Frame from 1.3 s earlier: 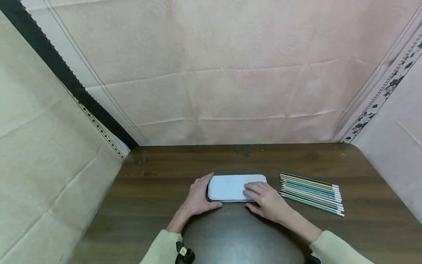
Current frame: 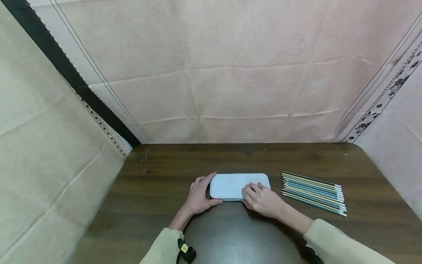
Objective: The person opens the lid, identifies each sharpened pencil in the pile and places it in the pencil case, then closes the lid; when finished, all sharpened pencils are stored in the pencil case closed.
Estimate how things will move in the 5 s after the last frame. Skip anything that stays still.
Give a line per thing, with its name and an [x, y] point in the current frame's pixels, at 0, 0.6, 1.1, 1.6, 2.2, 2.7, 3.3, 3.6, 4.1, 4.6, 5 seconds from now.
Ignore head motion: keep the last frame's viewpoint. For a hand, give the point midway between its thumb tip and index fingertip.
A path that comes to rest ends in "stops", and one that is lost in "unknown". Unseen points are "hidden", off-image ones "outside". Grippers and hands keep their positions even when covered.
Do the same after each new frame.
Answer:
light blue pencil case: [240, 186] [239, 186] [239, 186] [240, 186] [240, 181] stops
right hand: [241, 195] [241, 195] [242, 191] [257, 173] [266, 160] [265, 157] [264, 156] [266, 158] [291, 175] [322, 204] [329, 211]

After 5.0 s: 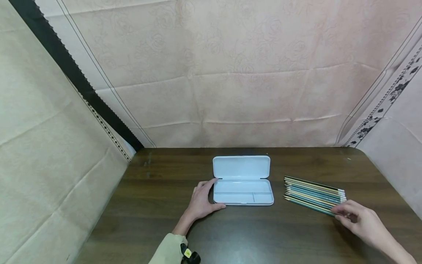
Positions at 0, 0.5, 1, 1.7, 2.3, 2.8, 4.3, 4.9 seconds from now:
teal pencil: [313, 208] [313, 208] [313, 209] [314, 209] [314, 209] [310, 205] [255, 189] [247, 190]
right hand: [333, 215] [334, 217] [334, 216] [333, 217] [331, 218] [326, 212] [262, 190] [255, 190]

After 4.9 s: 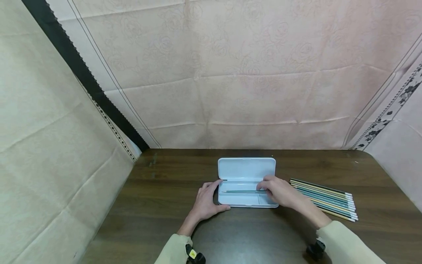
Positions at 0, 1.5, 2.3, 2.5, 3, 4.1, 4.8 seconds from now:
yellow pencil: [324, 210] [324, 210] [324, 210] [324, 210] [321, 211] [321, 211] [308, 203]
right hand: [260, 192] [312, 201] [337, 218] [337, 218] [339, 219] [335, 215] [323, 208]

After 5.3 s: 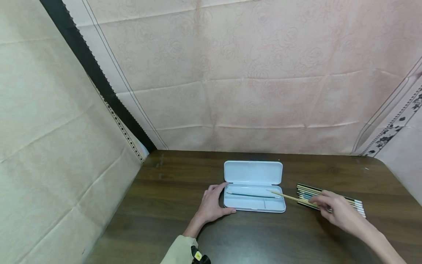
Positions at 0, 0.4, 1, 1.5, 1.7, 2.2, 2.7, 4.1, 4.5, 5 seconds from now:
yellow pencil: [301, 201] [287, 196] [270, 194] [259, 194] [257, 194] stops
right hand: [313, 206] [299, 199] [282, 197] [271, 197] [269, 197] [266, 197] [267, 197] [340, 213] [346, 219] [343, 215]

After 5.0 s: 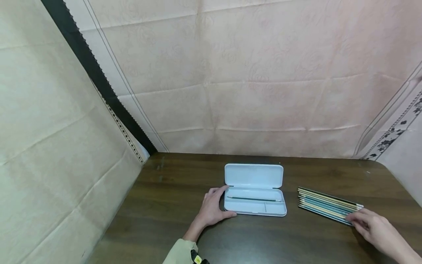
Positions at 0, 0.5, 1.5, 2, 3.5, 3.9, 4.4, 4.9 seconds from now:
teal pencil: [330, 216] [331, 217] [331, 216] [324, 210] [281, 199] [269, 197] [258, 198] [254, 199]
right hand: [344, 219] [348, 224] [345, 224] [339, 216] [291, 202] [278, 201] [269, 199] [265, 199]

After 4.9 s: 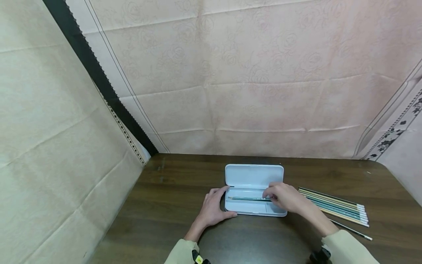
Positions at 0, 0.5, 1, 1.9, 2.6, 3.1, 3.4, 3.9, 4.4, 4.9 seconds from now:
yellow pencil: [333, 213] [333, 213] [333, 213] [333, 213] [333, 213] [332, 213] [332, 214] [331, 214] [331, 213] [322, 206]
right hand: [265, 199] [272, 197] [318, 202] [349, 218] [348, 220] [347, 221] [346, 221] [345, 221] [345, 220] [335, 212]

